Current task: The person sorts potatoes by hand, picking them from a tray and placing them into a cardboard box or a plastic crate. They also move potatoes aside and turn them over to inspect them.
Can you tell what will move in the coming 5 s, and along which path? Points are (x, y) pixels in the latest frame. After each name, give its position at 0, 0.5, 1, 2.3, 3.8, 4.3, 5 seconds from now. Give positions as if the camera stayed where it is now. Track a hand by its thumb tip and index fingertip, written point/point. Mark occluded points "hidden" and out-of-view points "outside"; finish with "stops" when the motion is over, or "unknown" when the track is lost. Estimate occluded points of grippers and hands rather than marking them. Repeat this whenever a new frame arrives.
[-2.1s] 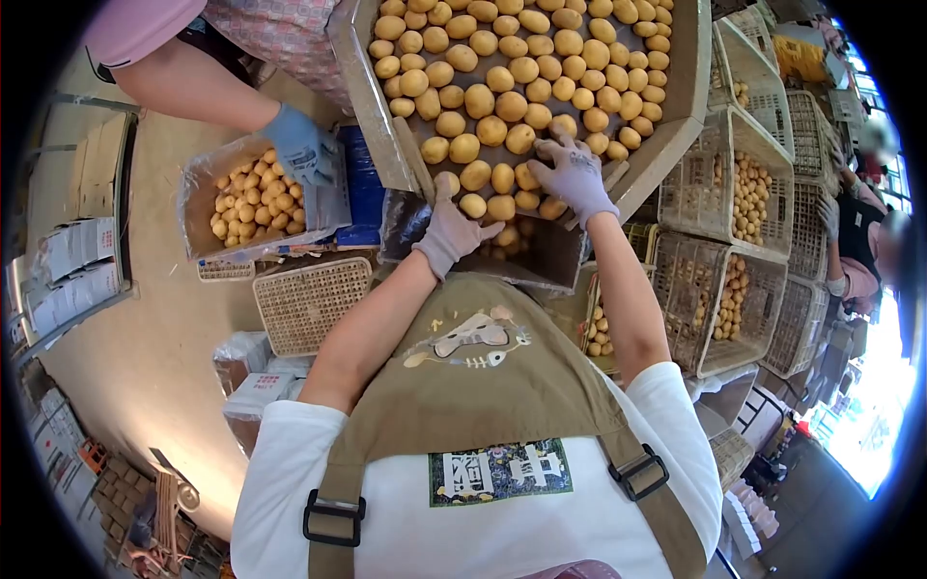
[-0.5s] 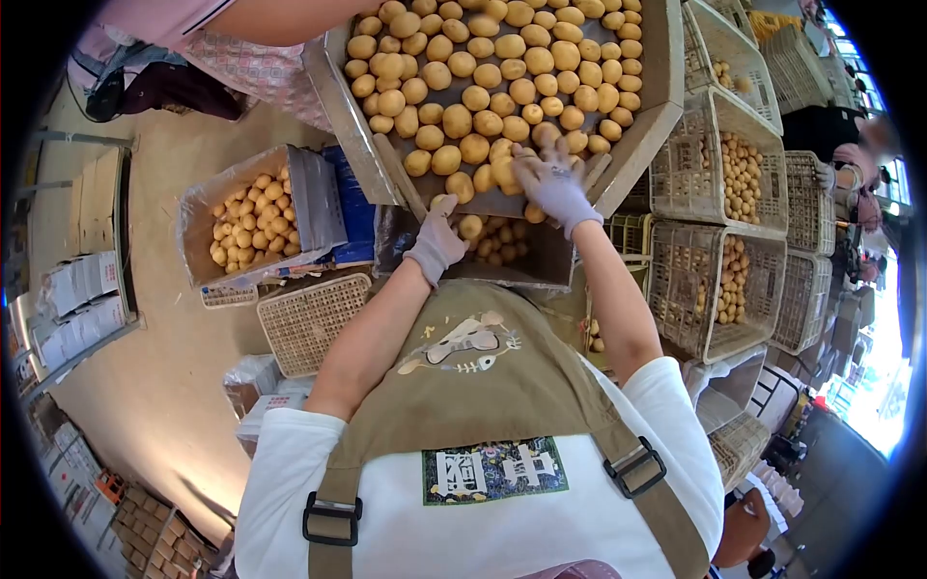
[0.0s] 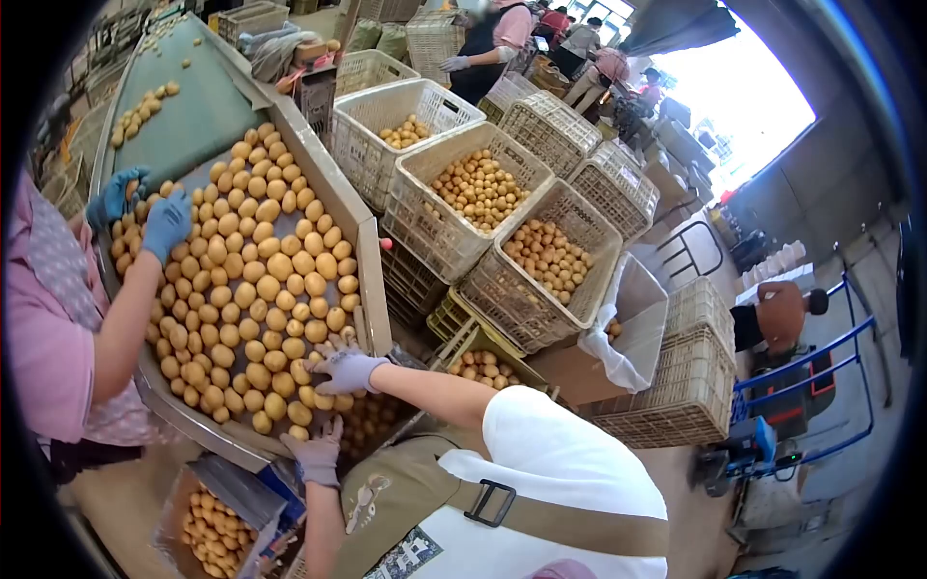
large yellow potato: hidden hidden hidden hidden (303, 385) (307, 394) (331, 377)
left hand: (277, 431)/(304, 414) (277, 433)/(307, 412) (278, 433)/(307, 412) (302, 425)/(309, 417) (280, 435)/(310, 409) stops
right hand: (320, 395)/(309, 365) (325, 395)/(308, 365) (326, 394)/(308, 364) (325, 387)/(311, 364) (333, 408)/(314, 393) (311, 405)/(300, 377) (321, 394)/(318, 367)

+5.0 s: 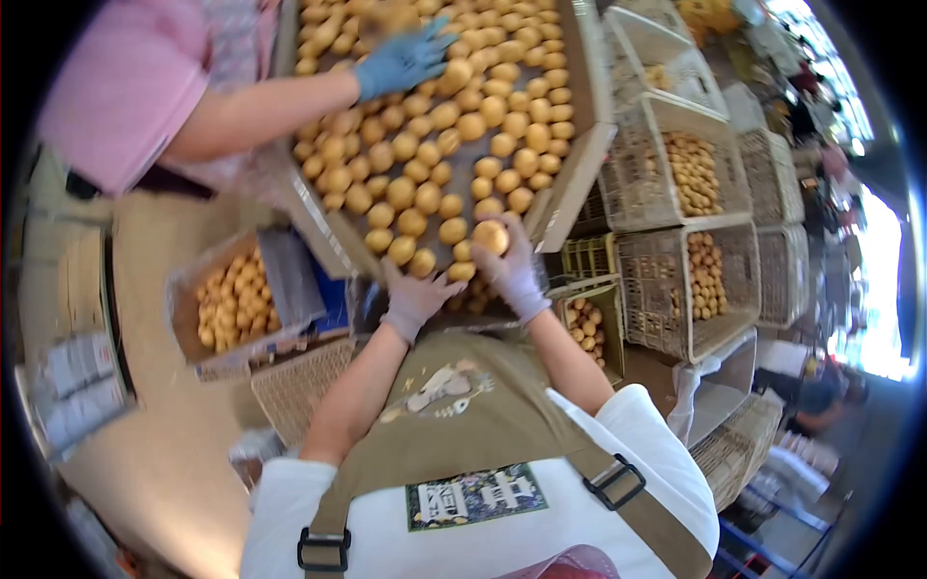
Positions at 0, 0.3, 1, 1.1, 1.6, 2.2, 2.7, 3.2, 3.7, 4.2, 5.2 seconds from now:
large yellow potato: (491, 237) (523, 209) (563, 210) (602, 220) hidden hidden hidden hidden hidden hidden hidden
left hand: (383, 253)/(434, 236) (386, 251)/(440, 242) (386, 249)/(438, 242) (386, 250)/(439, 243) (382, 252)/(430, 240) (379, 255)/(427, 246) (378, 255)/(427, 246) (381, 253)/(428, 246) (409, 255)/(423, 250) (374, 252)/(419, 245) (394, 257)/(415, 250)
right hand: (471, 246)/(484, 219) (517, 214)/(521, 185) (548, 219)/(558, 188) (577, 225)/(620, 179) (659, 155)/(679, 128) (464, 240)/(463, 207) (468, 196)/(472, 165) (457, 217)/(457, 187) (448, 249)/(444, 208) (416, 134)/(416, 120) (468, 228)/(468, 198)

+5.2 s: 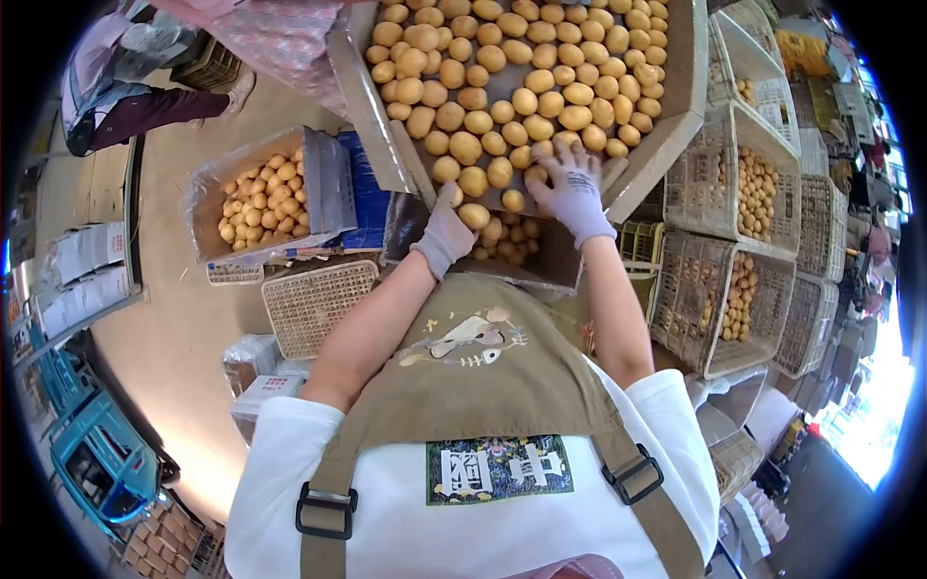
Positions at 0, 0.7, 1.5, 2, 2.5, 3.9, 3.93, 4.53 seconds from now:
yellow potato: hidden hidden (456, 118) (447, 136) hidden hidden hidden hidden
left hand: (449, 185)/(471, 184) (433, 174)/(475, 181) stops
right hand: (537, 174)/(545, 145) (562, 101)/(564, 80) (454, 126)/(450, 101) (447, 145)/(451, 124) (615, 217)/(627, 201) (607, 250)/(617, 228) (591, 241)/(598, 219) (499, 204)/(497, 182)

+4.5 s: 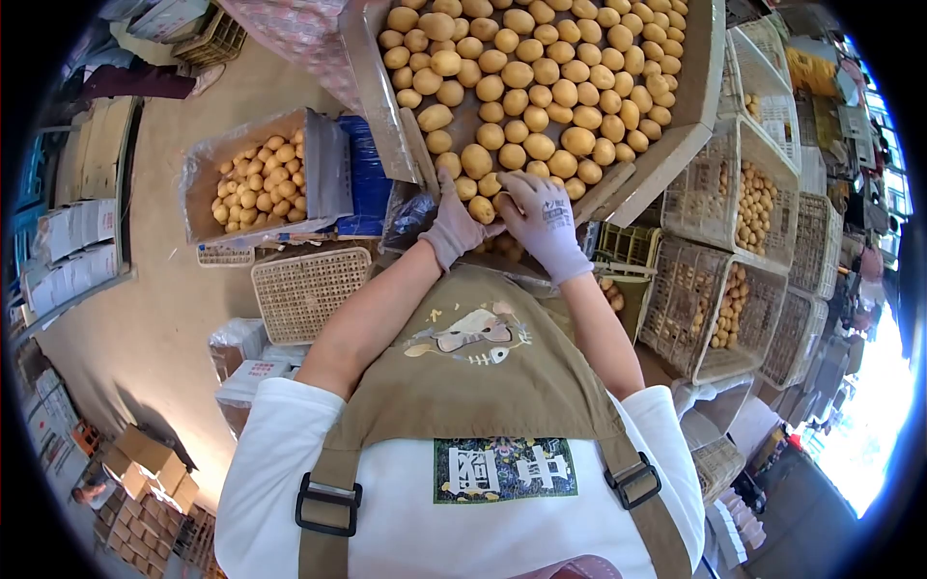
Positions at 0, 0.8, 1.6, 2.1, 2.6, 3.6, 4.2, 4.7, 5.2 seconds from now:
round yellow potato: hidden hidden hidden hidden hidden (583, 151) (557, 114) hidden hidden
left hand: (439, 167)/(487, 175) (478, 196)/(483, 181) (457, 172)/(484, 177) (449, 171)/(481, 178) (447, 165)/(480, 175) stops
right hand: (508, 200)/(507, 178) (543, 167)/(549, 139) (509, 194)/(508, 156) (514, 189)/(513, 157) (533, 134)/(535, 116) (601, 158)/(593, 130) (579, 160)/(585, 128) (808, 279)/(803, 258) (805, 291)/(807, 269)

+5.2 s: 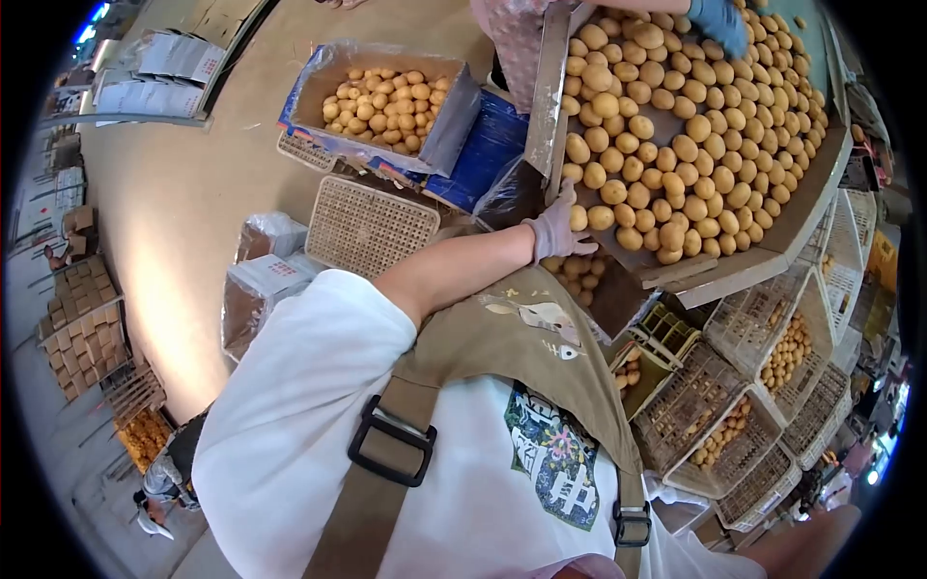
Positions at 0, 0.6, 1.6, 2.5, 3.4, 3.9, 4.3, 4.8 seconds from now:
large yellow potato: hidden hidden hidden (698, 157) (689, 238) (862, 291) hidden hidden
right hand: (808, 427)/(817, 411) (808, 440)/(825, 426) (646, 224)/(655, 207) (690, 181)/(710, 162) (691, 252)/(707, 228) (830, 294)/(848, 297) (630, 233)/(649, 205) (633, 221)/(651, 195)

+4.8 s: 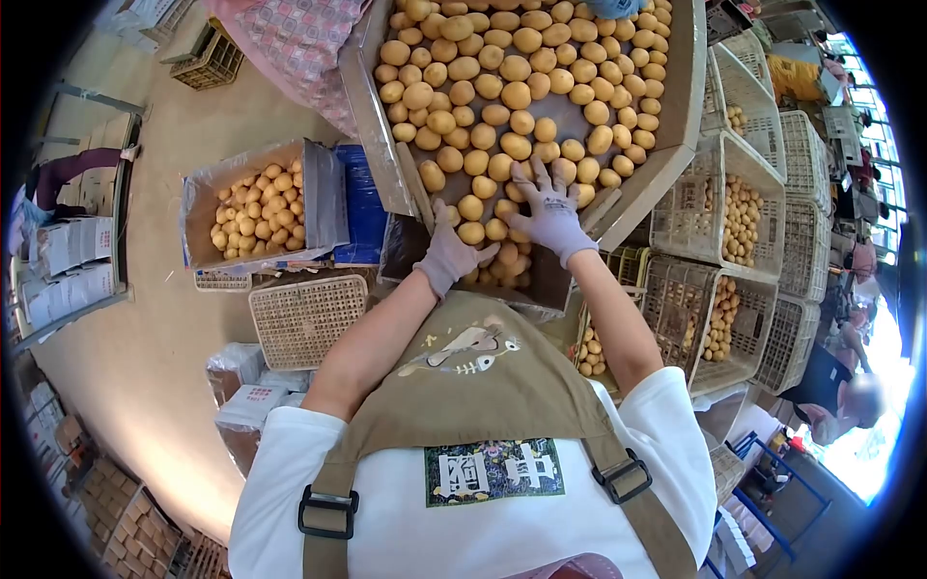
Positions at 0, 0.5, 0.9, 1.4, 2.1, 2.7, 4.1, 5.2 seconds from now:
round yellow potato: hidden hidden (554, 70) (544, 90) (547, 183) (545, 279) hidden hidden
right hand: (515, 206)/(520, 171) (525, 173)/(523, 150) (549, 83)/(549, 65) (535, 95)/(554, 81) (573, 286)/(579, 278) (535, 288)/(552, 275) (563, 154)/(571, 134) (579, 254)/(584, 235)

